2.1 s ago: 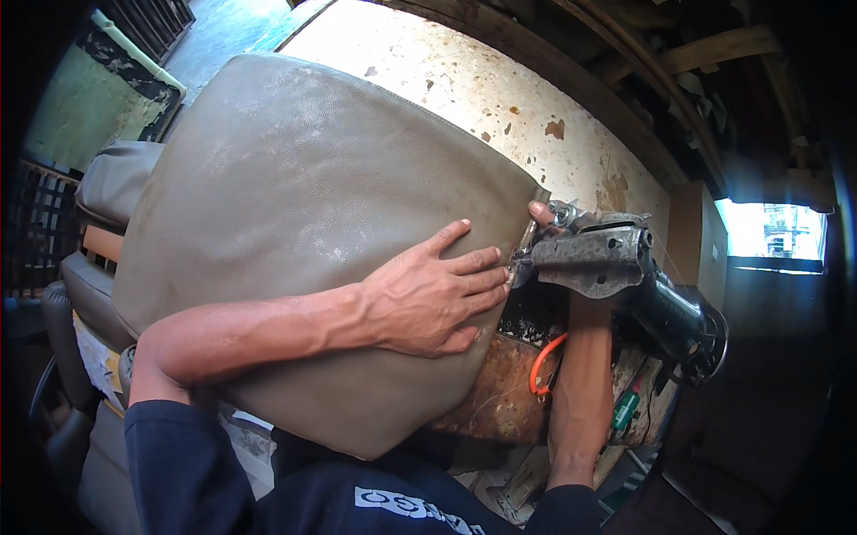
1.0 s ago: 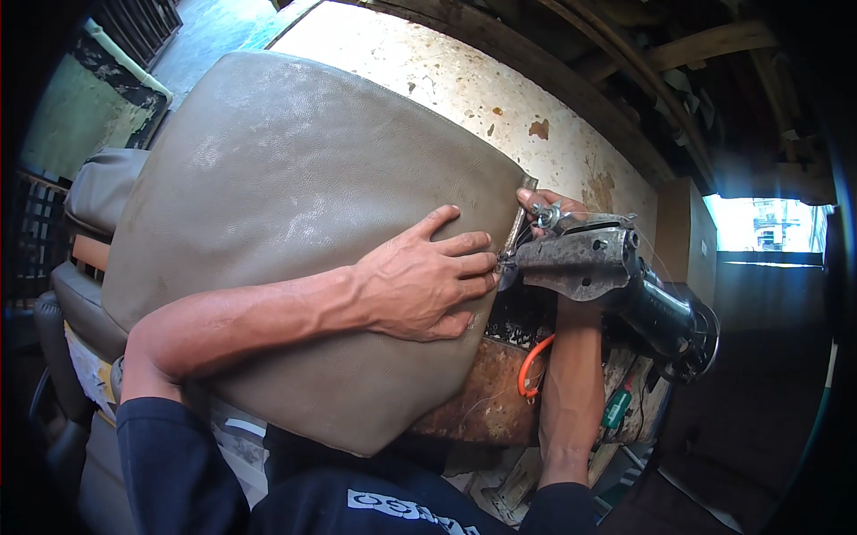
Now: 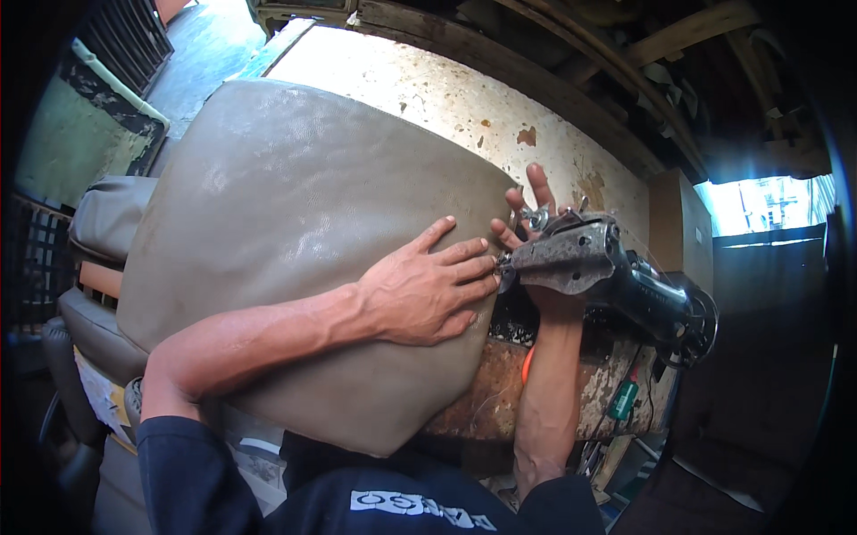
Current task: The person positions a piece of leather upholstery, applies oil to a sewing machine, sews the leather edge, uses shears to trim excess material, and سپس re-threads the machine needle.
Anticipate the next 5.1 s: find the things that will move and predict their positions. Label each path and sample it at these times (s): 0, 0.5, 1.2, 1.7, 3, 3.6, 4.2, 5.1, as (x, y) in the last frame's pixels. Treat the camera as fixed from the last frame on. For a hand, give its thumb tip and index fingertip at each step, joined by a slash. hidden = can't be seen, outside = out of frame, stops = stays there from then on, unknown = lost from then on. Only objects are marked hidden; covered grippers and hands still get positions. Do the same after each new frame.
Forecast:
grey-brown leather upholstery cover: (311, 251) (309, 252) (306, 253) (316, 260) (316, 263) (246, 333) (251, 361) (236, 325)
orange-handled shears: (528, 361) (528, 361) (528, 361) (528, 361) (528, 361) (528, 361) (560, 355) (404, 324)
right hand: (589, 215)/(548, 186) (726, 294)/(724, 294) (711, 327)/(698, 321) (710, 247)/(700, 257) (614, 215)/(562, 175) (566, 255)/(551, 236) (549, 361)/(576, 328) (410, 331)/(440, 289)

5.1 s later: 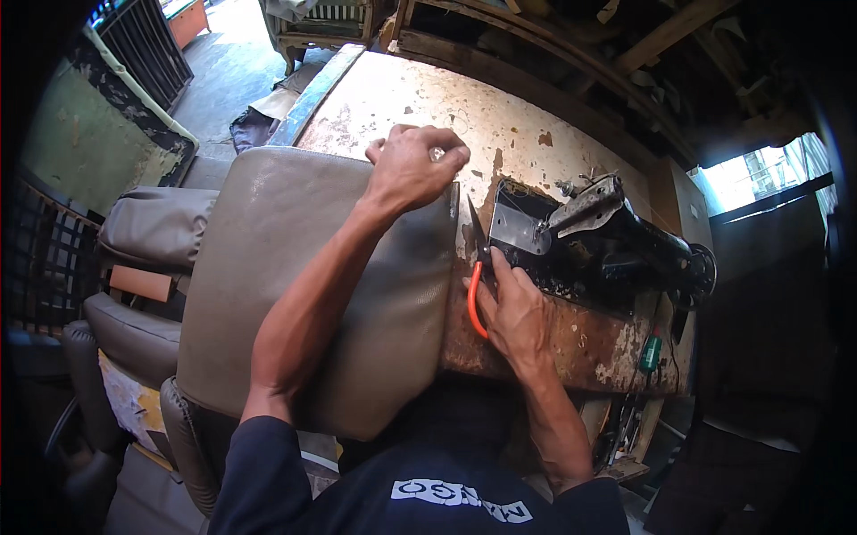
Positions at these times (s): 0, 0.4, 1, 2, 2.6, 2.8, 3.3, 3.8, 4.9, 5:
grey-brown leather upholstery cover: (321, 288) (327, 285) (328, 283) (325, 281) (323, 282) (326, 289) (246, 386) (257, 413) (272, 388) (267, 383)
orange-handled shears: (481, 267) (524, 314) (496, 249) (524, 236) (518, 263) (486, 281) (504, 282) stops
left hand: (468, 150)/(460, 149) (473, 193)/(457, 189) (501, 174)/(493, 162) (481, 161)/(471, 156) (459, 210)/(438, 192) (443, 211)/(440, 177) (276, 442)/(266, 419) (328, 436)/(301, 400) (374, 419)/(356, 386) (375, 426)/(358, 393)
right hand: (476, 288)/(497, 253) (506, 321)/(529, 290) (477, 264)/(492, 242) (506, 262)/(528, 226) (513, 271)/(531, 249) (464, 293)/(492, 245) (350, 394)/(322, 397) (351, 417)/(313, 407) (390, 407)/(383, 368) (386, 414)/(371, 368)

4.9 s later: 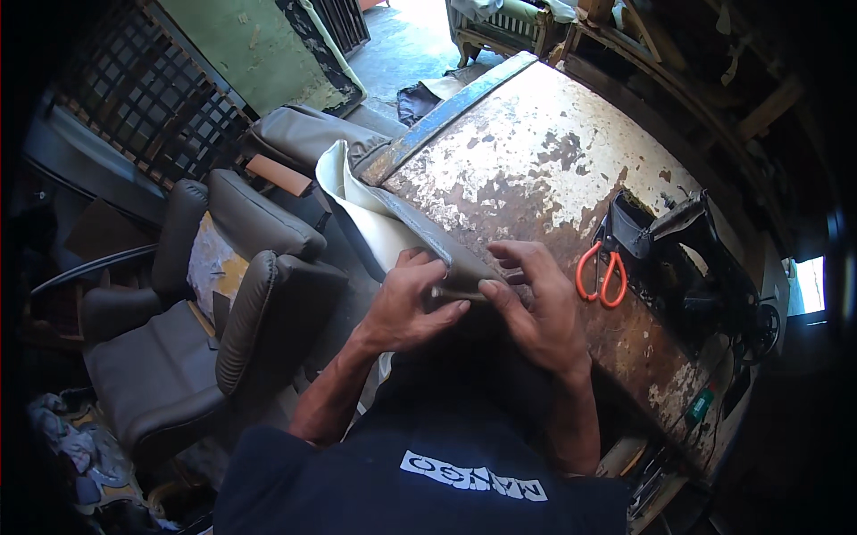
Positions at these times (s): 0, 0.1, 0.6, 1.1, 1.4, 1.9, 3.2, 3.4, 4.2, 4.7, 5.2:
grey-brown leather upholstery cover: (402, 234) (398, 231) (373, 239) (408, 261) (416, 269) (404, 253) stops
orange-handled shears: (603, 261) (603, 261) (603, 261) (601, 261) (603, 277) (544, 347) (515, 334) (512, 330) (506, 329) (511, 337) (514, 338)
left hand: (463, 306)/(462, 273) (459, 315)/(461, 279) (447, 327)/(453, 310) (434, 273)/(427, 241) (420, 226)/(416, 243) (490, 205)/(487, 234) (499, 206)/(497, 232) stops
right hand: (489, 283)/(497, 252) (479, 296)/(485, 255) (444, 228)/(470, 262) (604, 261)/(620, 246) (600, 292)/(616, 268) (534, 346)/(524, 331) (526, 329)/(490, 336) (507, 332)/(488, 330) (477, 338)/(488, 313) (539, 344)/(479, 334) (547, 334)/(483, 332)

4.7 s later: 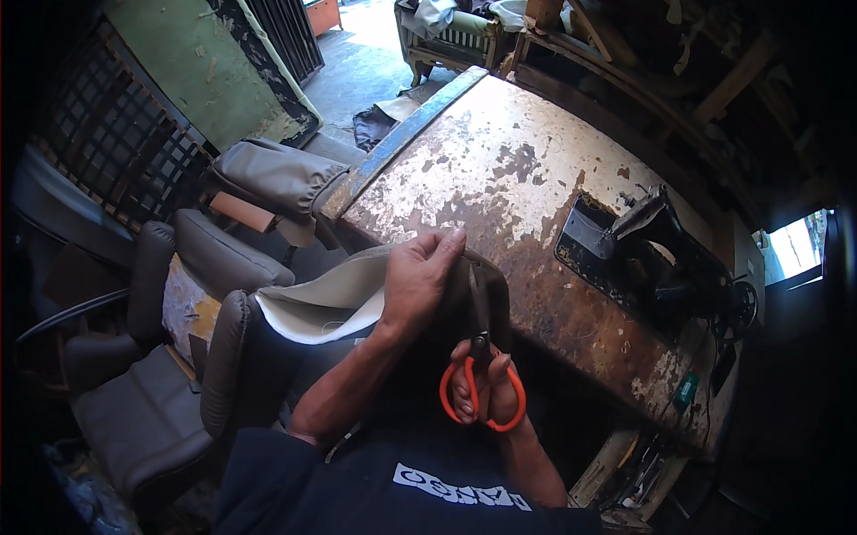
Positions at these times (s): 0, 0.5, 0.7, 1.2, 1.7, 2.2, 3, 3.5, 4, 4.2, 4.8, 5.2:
grey-brown leather upholstery cover: (368, 289) (369, 290) (369, 288) (371, 289) (370, 289) (371, 289) (365, 282) (437, 347) (482, 365) (496, 366) (528, 385) (527, 413)
orange-handled shears: (482, 357) (485, 359) (486, 359) (491, 357) (484, 343) (541, 291) (581, 271) (581, 271) (581, 271) (581, 271) (627, 353) (636, 374)
left hand: (457, 234)/(462, 253) (456, 229)/(464, 255) (456, 231)/(462, 257) (459, 233)/(462, 253) (460, 226)/(463, 257) (466, 235)/(471, 256) (460, 269)/(473, 243) (494, 266)/(508, 244) (573, 343)/(548, 323) (569, 318)/(572, 317) (607, 335)/(610, 340) (618, 407)/(614, 413)
right hand: (511, 359)/(452, 356) (518, 348)/(456, 353) (517, 350)/(456, 355) (516, 349)/(458, 354) (464, 350)/(453, 330) (503, 292)/(515, 279) (430, 300)/(482, 267) (535, 287)/(527, 267) (603, 270)/(587, 289) (609, 259)/(588, 274) (586, 339)/(605, 312) (637, 401)/(646, 393)

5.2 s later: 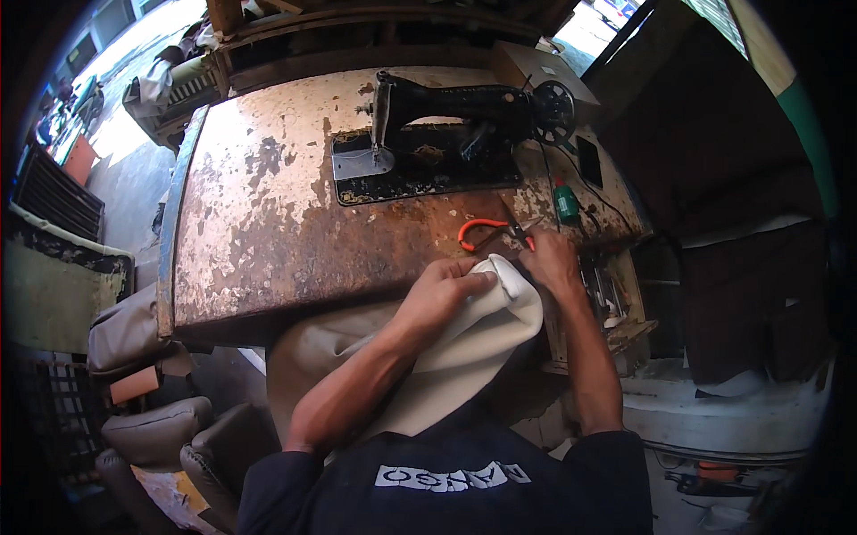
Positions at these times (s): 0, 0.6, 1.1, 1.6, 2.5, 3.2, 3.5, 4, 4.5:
grey-brown leather upholstery cover: (422, 350) (434, 352) (433, 352) (427, 353) (421, 352) (417, 349) (415, 349) (407, 353) (399, 355)
orange-handled shears: (498, 234) (603, 328) (547, 367) (539, 352) (529, 345) (522, 342) (529, 343) (535, 296) (515, 266)
left hand: (496, 278)/(500, 284) (511, 285)/(513, 289) (508, 286)/(510, 290) (501, 288)/(499, 290) (493, 291)/(493, 292) (495, 287)/(496, 287) (481, 288)/(479, 288) (461, 281)/(456, 268) (428, 285)/(448, 284)
right hand: (530, 251)/(532, 238) (610, 359)/(604, 309) (547, 405)/(546, 353) (534, 396)/(534, 339) (524, 386)/(520, 331) (513, 382)/(514, 322) (527, 389)/(520, 326) (491, 313)/(509, 286) (475, 296)/(484, 260)

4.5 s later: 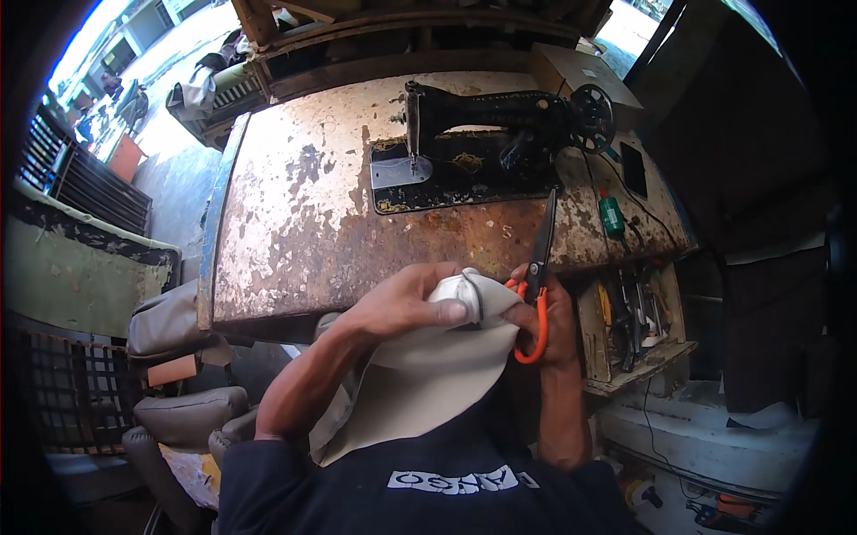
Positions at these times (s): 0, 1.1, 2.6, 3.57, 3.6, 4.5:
grey-brown leather upholstery cover: (422, 364) (420, 321) (493, 354) (416, 358) (395, 362) (270, 237)
orange-handled shears: (536, 285) (558, 207) (578, 371) (648, 342) (643, 340) (633, 318)
left hand: (450, 299)/(474, 298) (482, 252)/(503, 224) (569, 276)/(568, 287) (404, 302)/(404, 293) (356, 307)/(357, 291) (246, 86)/(246, 85)
right hand: (504, 310)/(516, 274) (548, 240)/(519, 195) (615, 381)/(537, 375) (650, 330)/(658, 331) (645, 331)/(659, 334) (416, 172)/(425, 172)

